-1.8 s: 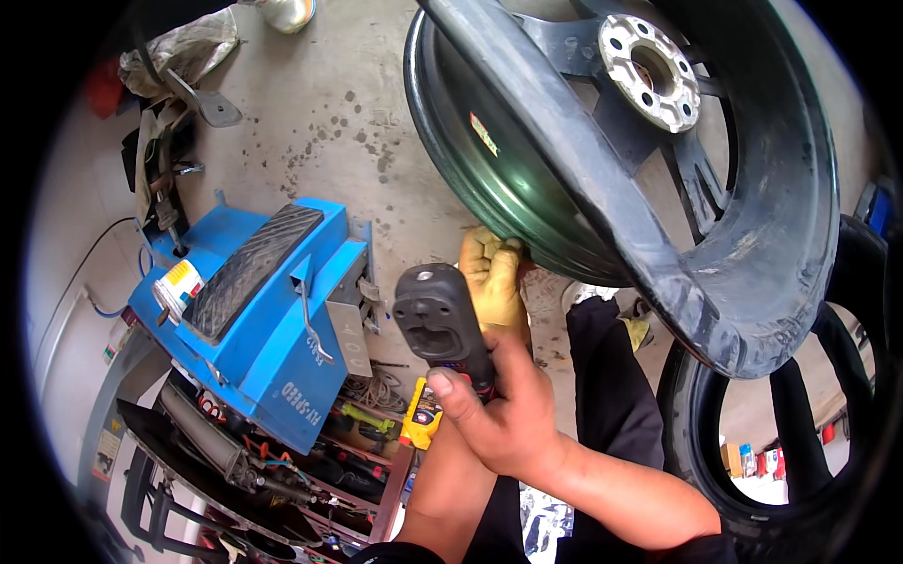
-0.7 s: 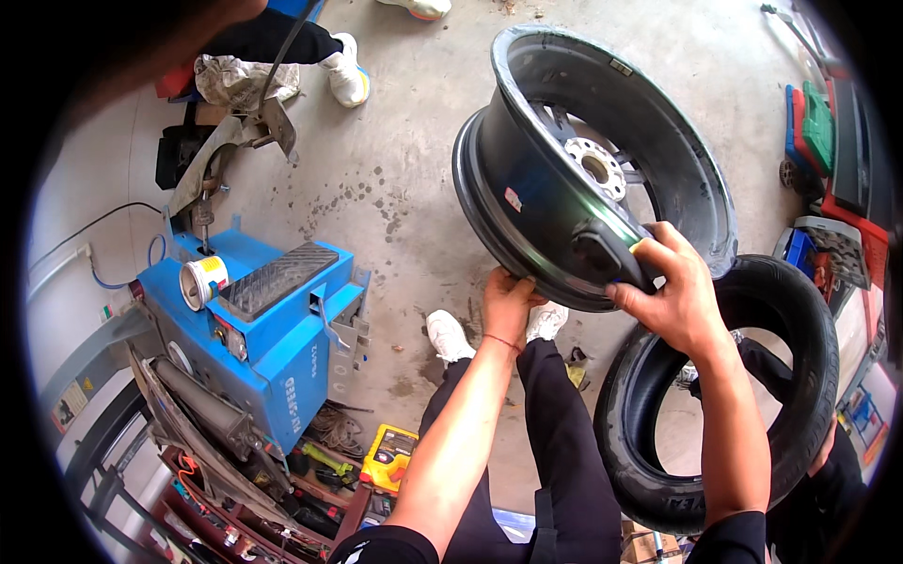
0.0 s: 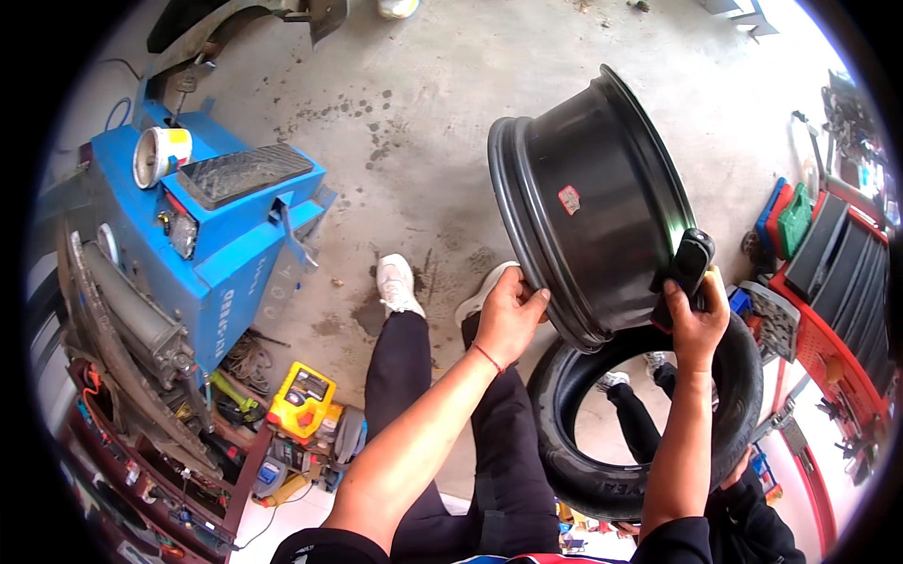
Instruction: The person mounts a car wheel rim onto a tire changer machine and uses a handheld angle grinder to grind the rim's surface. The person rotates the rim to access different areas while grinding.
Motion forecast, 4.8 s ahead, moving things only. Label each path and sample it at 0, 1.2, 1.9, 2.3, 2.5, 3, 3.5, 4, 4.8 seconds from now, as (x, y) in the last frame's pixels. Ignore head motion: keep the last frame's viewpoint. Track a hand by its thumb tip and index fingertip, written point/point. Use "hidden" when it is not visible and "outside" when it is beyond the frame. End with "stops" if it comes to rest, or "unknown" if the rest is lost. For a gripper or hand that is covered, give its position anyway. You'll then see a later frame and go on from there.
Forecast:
black alloy wheel rim: (593, 211) (596, 213) (608, 208) (609, 209) (607, 207) (579, 215) (581, 214) (588, 199) (605, 185)
black and red work light: (684, 275) (682, 302) (694, 299) (700, 293) (695, 292) (657, 289) (637, 275) (677, 218) (692, 206)
left hand: (547, 289)/(540, 282) (561, 240)/(565, 213) (568, 222)/(583, 196) (531, 232)/(518, 209) (535, 251)/(523, 240) (500, 261)/(492, 264) (524, 316)/(525, 301) (520, 365)/(519, 348) (606, 310)/(594, 282)
right hand: (669, 284)/(681, 277) (665, 309)/(682, 296) (678, 303)/(695, 287) (683, 298)/(700, 281) (677, 298)/(694, 281) (632, 303)/(659, 291) (621, 294)/(649, 284) (670, 233)/(685, 222) (685, 215)/(697, 219)

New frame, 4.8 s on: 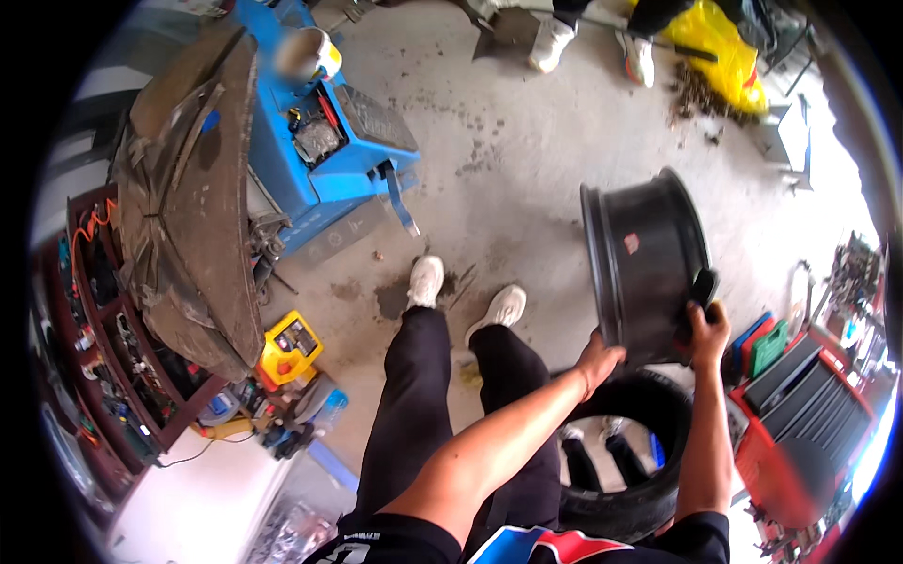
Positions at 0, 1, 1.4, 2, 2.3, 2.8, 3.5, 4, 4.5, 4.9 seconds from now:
black alloy wheel rim: (646, 268) outside outside outside outside hidden hidden hidden hidden hidden
black and red work light: (698, 300) outside hidden hidden hidden hidden hidden hidden hidden hidden
left hand: (616, 354)/(611, 333) outside outside outside outside outside outside unknown
right hand: (693, 304)/(698, 310) outside unknown

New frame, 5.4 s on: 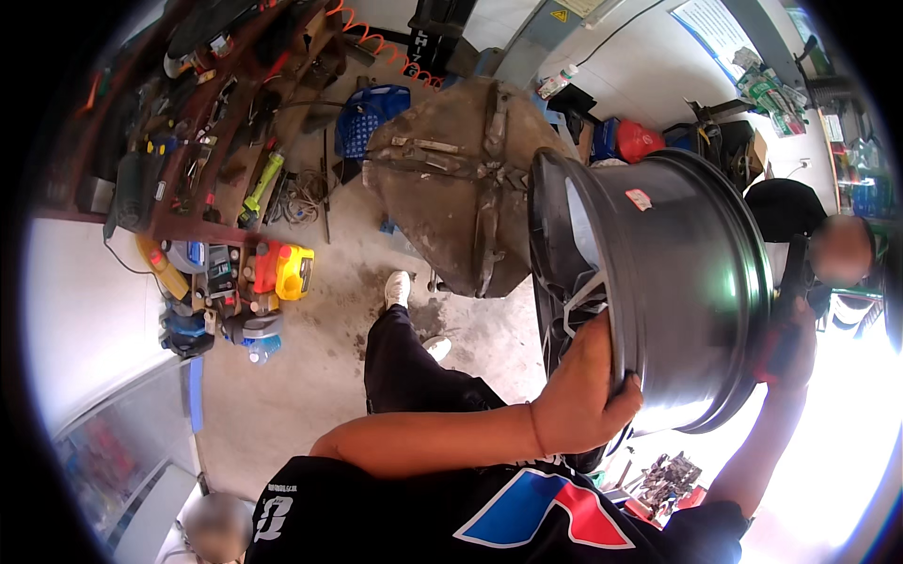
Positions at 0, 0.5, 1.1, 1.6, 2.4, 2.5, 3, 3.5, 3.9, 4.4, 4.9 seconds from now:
black alloy wheel rim: (652, 296) (634, 281) (650, 253) (639, 246) (557, 190) (551, 184) (526, 170) (511, 170) (506, 173) (502, 179) (510, 163)
black and red work light: (785, 310) hidden hidden hidden (605, 182) (594, 174) (563, 160) (545, 158) (541, 159) (589, 188) (637, 222)
left hand: (629, 379)/(624, 305) (593, 335)/(589, 280) (630, 318)/(598, 235) (583, 301)/(564, 234) (423, 176)/(424, 198) (421, 179)/(421, 200) (404, 182)/(404, 200) (394, 189)/(396, 203) (389, 202)/(389, 206) (400, 60)/(380, 68) (395, 74)/(370, 69)
right hand: (801, 297)/(782, 284) (732, 317)/(722, 311) (739, 339)/(733, 335) unknown

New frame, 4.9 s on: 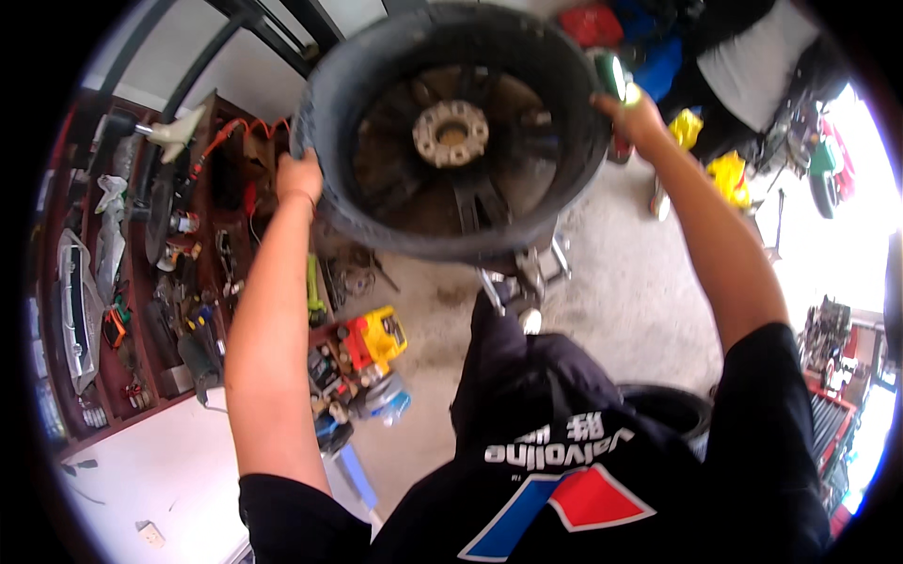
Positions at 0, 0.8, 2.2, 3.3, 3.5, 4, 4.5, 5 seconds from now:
black alloy wheel rim: (451, 134) (452, 135) (436, 141) (445, 134) (446, 132) (395, 160) (442, 145) (452, 124)
black and red work light: (612, 93) (612, 62) (586, 81) (593, 36) (596, 34) (624, 248) (602, 279) (588, 346)
left hand: (309, 147)/(293, 157) (305, 137)/(304, 143) (269, 135)/(273, 140) (277, 134)/(279, 139) (278, 134)/(280, 139) (268, 143)/(271, 156) (289, 135)/(285, 156) (332, 145)/(313, 134)
right hand: (595, 98)/(606, 95) (597, 65)/(601, 62) (563, 31)/(562, 27) (572, 34)/(572, 32) (582, 37)/(586, 45) (614, 248)/(619, 250) (590, 286)/(593, 290) (587, 337)/(579, 340)

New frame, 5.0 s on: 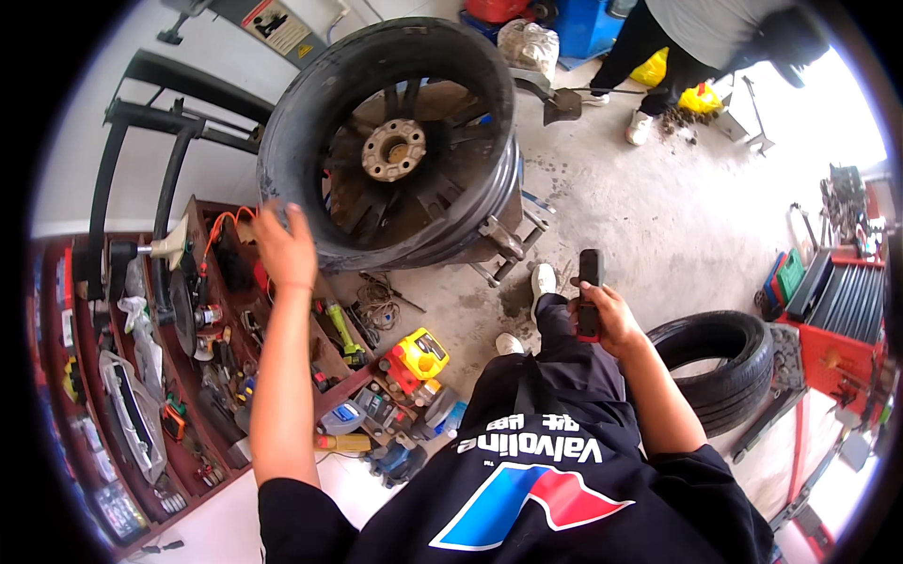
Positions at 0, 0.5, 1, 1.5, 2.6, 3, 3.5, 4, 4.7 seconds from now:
black and red work light: (588, 293) (551, 220) (534, 260) (424, 405) (445, 459) (449, 469) (392, 440) (444, 343) (593, 409)
lime green cordless angle grinder: (343, 334) (343, 334) (343, 334) (343, 334) (341, 327) (353, 308) (408, 359) (570, 363) (713, 380)
left hand: (297, 205)/(281, 203) (362, 251)/(361, 251) (399, 251)/(380, 225) (441, 423)/(415, 405) (490, 498)/(485, 501) (458, 471)/(454, 476) (404, 447)/(393, 440) (455, 369)/(440, 340) (571, 427)/(601, 384)
right hand: (582, 285)/(579, 291) (559, 211)/(543, 213) (537, 266)/(524, 250) (419, 427)/(422, 400) (341, 335)/(346, 333) (362, 316)/(372, 310) (428, 379)/(440, 363) (571, 397)/(577, 379) (712, 398)/(695, 366)

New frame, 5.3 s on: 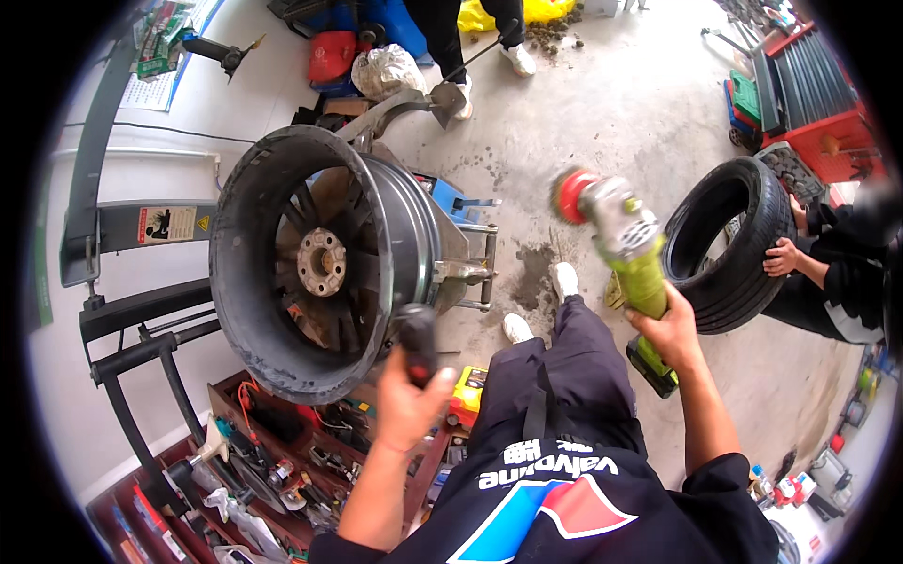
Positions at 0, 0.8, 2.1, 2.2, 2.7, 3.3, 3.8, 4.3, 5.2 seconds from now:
black and red work light: (416, 344) (318, 295) (501, 285) (503, 267) (510, 276) (510, 265) (501, 273) (493, 247) (497, 276)
lime green cordless angle grinder: (635, 268) (553, 194) (528, 215) (524, 215) (521, 247) (493, 247) (493, 256) (483, 233) (498, 265)
left hand: (448, 371)/(430, 343) (346, 293)/(311, 295) (497, 298)/(465, 293) (526, 278)/(498, 279) (521, 279)/(501, 267) (512, 274)/(495, 267) (505, 278)/(488, 272) (497, 253)/(480, 247) (501, 280)/(488, 272)
right hand: (630, 313)/(638, 292) (573, 228)/(580, 212) (567, 251)/(581, 233) (573, 255)/(585, 234) (565, 288)/(572, 261) (566, 287)/(558, 254) (558, 299)/(552, 258) (547, 278)/(543, 240) (555, 302)/(548, 262)

